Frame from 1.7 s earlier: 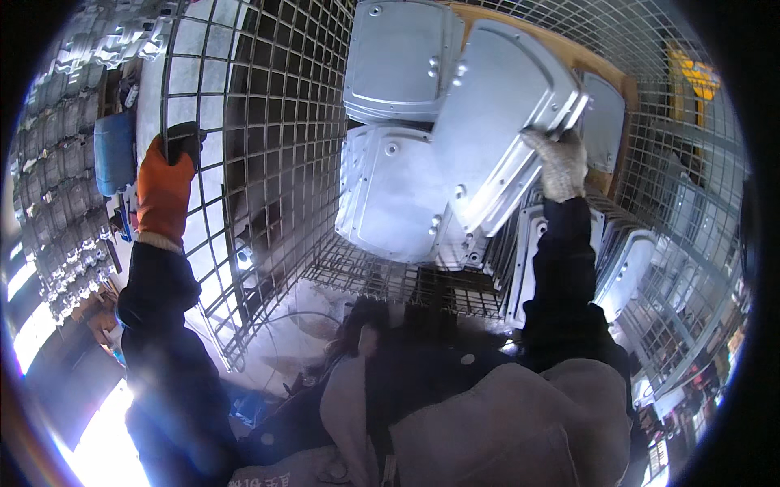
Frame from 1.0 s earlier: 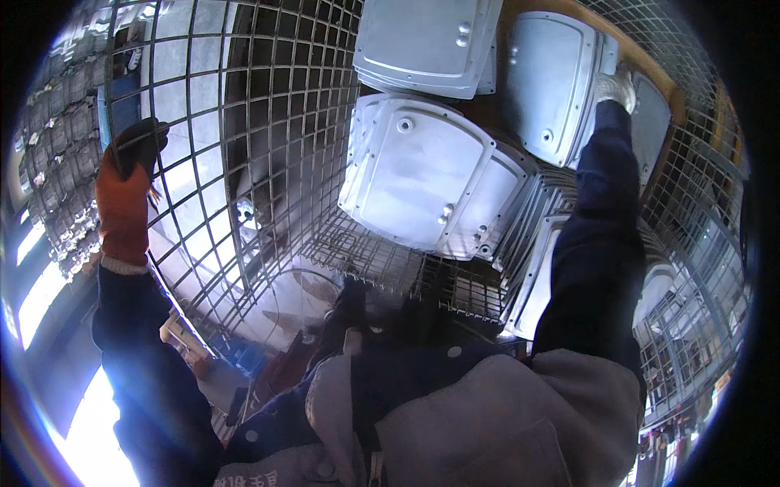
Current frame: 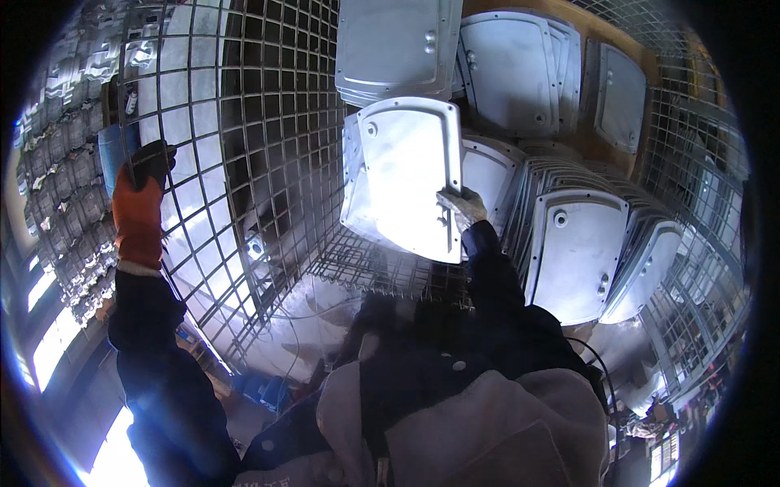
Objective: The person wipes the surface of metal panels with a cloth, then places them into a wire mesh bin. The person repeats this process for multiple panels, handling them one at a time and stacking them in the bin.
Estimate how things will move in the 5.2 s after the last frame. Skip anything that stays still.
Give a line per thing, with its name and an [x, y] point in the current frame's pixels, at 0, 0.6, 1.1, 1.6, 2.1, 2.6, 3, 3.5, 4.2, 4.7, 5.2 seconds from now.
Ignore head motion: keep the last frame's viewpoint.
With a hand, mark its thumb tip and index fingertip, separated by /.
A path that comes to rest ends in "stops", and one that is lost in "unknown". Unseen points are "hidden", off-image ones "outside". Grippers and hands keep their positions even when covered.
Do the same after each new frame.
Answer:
gray metal panel: [408, 179] [531, 69] [501, 109] [501, 109] [501, 109] [501, 109] [501, 109] [501, 109] hidden hidden hidden
gray metal panel: hidden [399, 187] [397, 183] [376, 184] [376, 184] [376, 184] [378, 185] [373, 185] [514, 72] [508, 106] [508, 106]
gray metal panel: [487, 177] [487, 177] [487, 177] [487, 177] [465, 198] [459, 199] [462, 198] [462, 198] [462, 198] [461, 195] [407, 185]
left hand: [149, 170]/[146, 153] [151, 167]/[149, 150] [154, 162]/[151, 153] [144, 173]/[142, 155] [129, 171]/[129, 155] [135, 157]/[141, 140] [141, 146]/[147, 129] [157, 127]/[160, 113] [159, 132]/[160, 119] [148, 138]/[152, 122] [139, 146]/[142, 127]
right hand: [438, 192]/[439, 190] [572, 72]/[566, 73] [442, 144]/[469, 142] [425, 222]/[443, 212] [463, 249]/[482, 254] [459, 245]/[475, 251] [408, 224]/[430, 222] [390, 218]/[398, 213] [541, 110]/[556, 112] [474, 226]/[488, 224] [447, 194]/[446, 201]

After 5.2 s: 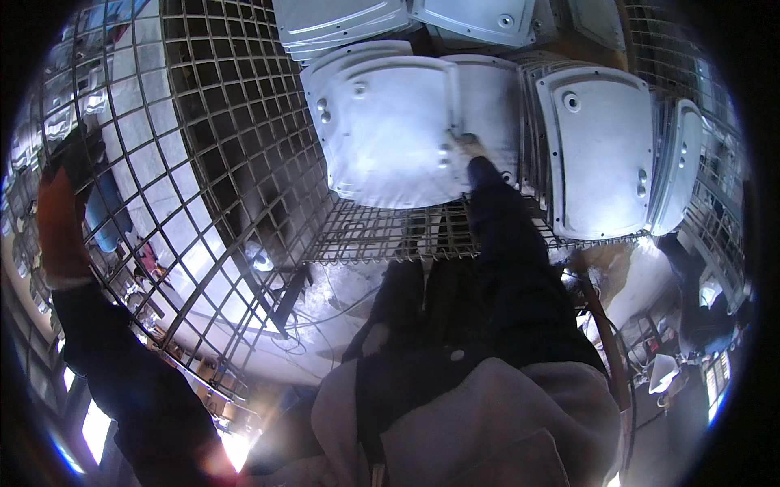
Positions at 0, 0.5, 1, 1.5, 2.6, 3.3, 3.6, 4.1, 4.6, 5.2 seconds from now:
gray metal panel: [394, 134] [371, 135] [371, 128] outside outside stops
left hand: [75, 156]/[78, 139] [76, 155]/[77, 136] [85, 148]/[91, 128] [88, 145]/[94, 131] [87, 161]/[89, 148] [91, 131]/[96, 121] [103, 112]/[105, 113] [77, 108]/[57, 114] [120, 317]/[80, 299] [590, 384]/[615, 359]
right hand: [442, 133]/[443, 144] [398, 150]/[433, 145] [394, 137]/[399, 136] outside [435, 113]/[459, 99] [510, 140]/[507, 145] [499, 226]/[494, 203] outside outside outside

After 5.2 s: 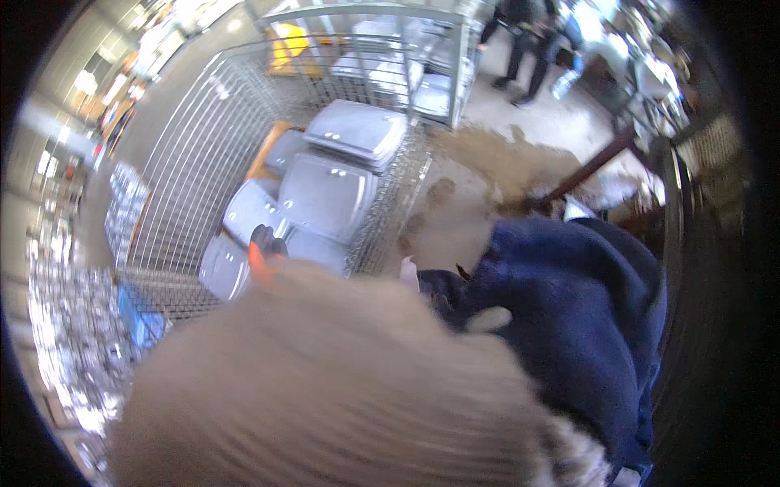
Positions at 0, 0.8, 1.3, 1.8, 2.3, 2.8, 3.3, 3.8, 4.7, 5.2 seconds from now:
left hand: [274, 241]/[263, 230] [398, 136]/[401, 131] [442, 160]/[442, 156] [492, 125]/[489, 121] [490, 73]/[492, 74] [527, 39]/[528, 45] [584, 50]/[586, 53] [627, 52]/[627, 52] [601, 18]/[598, 18] [581, 5]/[580, 9]
right hand: [301, 390]/[246, 322] [528, 170]/[554, 152] [485, 165]/[509, 152] [533, 135]/[538, 135] [559, 128]/[557, 134] [580, 64]/[576, 71] [636, 81]/[629, 83] [631, 34]/[625, 34] outside outside

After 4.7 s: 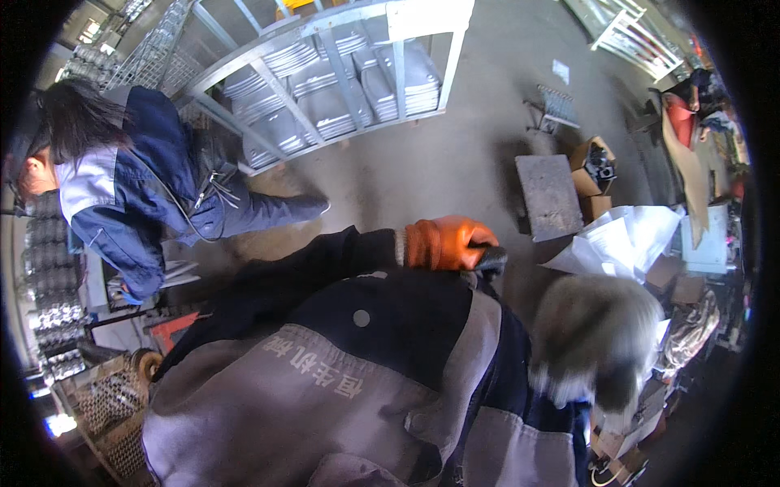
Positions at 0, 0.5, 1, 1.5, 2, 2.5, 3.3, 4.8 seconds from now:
left hand: [487, 262]/[494, 252] [461, 177]/[465, 184] [387, 88]/[392, 88] [364, 38]/[366, 40] outside [349, 11]/[344, 11] [362, 30]/[350, 28] [334, 143]/[335, 148]
right hand: [612, 414]/[562, 366] [626, 289]/[596, 229] outside/[483, 8] outside/[482, 3] outside [381, 34]/[389, 34] [387, 105]/[394, 108] [359, 54]/[364, 62]

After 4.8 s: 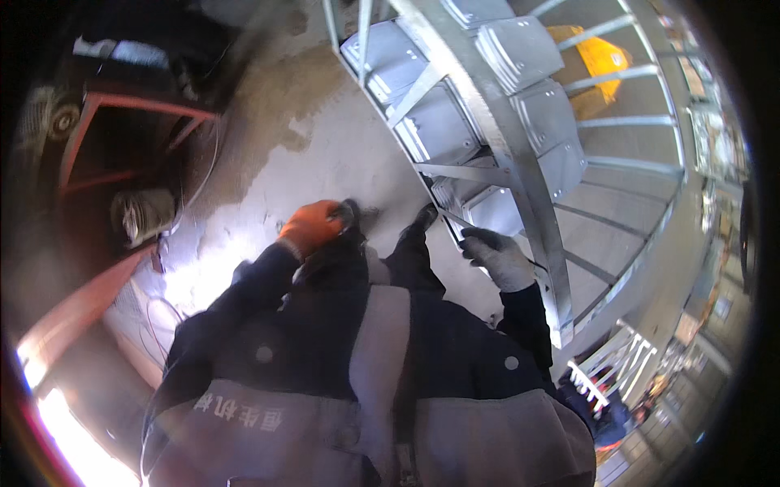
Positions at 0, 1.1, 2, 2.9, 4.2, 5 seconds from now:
gray metal panel: [497, 209] [497, 209] [497, 209] [498, 208] [505, 208] [425, 262]
left hand: [341, 215]/[341, 210] [435, 258]/[436, 250] [352, 260]/[352, 255] [346, 298]/[345, 287] [345, 306]/[342, 297] [438, 287]/[425, 268]
right hand: [468, 241]/[463, 237] [495, 331]/[487, 324] [434, 266]/[443, 263] [473, 250]/[492, 246] [522, 232]/[516, 228] [417, 311]/[425, 310]

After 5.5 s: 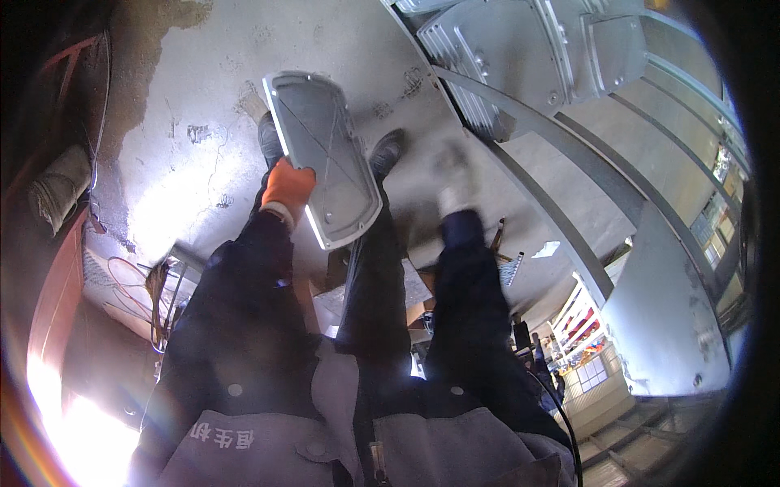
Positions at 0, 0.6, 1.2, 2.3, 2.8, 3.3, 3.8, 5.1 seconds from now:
gray metal panel: [324, 158] [315, 106] [318, 100] [309, 103] [300, 105] [294, 103] [284, 75] [378, 44]
gray metal panel: [509, 55] [498, 54] [541, 73] [377, 105] [318, 81] [322, 90] [314, 38] [402, 50]
left hand: [307, 167]/[303, 162] [300, 128]/[289, 114] [301, 119]/[295, 108] [297, 127]/[291, 113] [292, 126]/[288, 118] [290, 121]/[288, 117] [281, 87]/[272, 94] [391, 50]/[381, 46]
right hand: [431, 153]/[441, 150] [528, 107]/[523, 114] [556, 130]/[588, 132] [396, 159]/[402, 148] [328, 129]/[334, 125] [350, 165]/[352, 147] [337, 98]/[342, 84] [531, 124]/[526, 120]

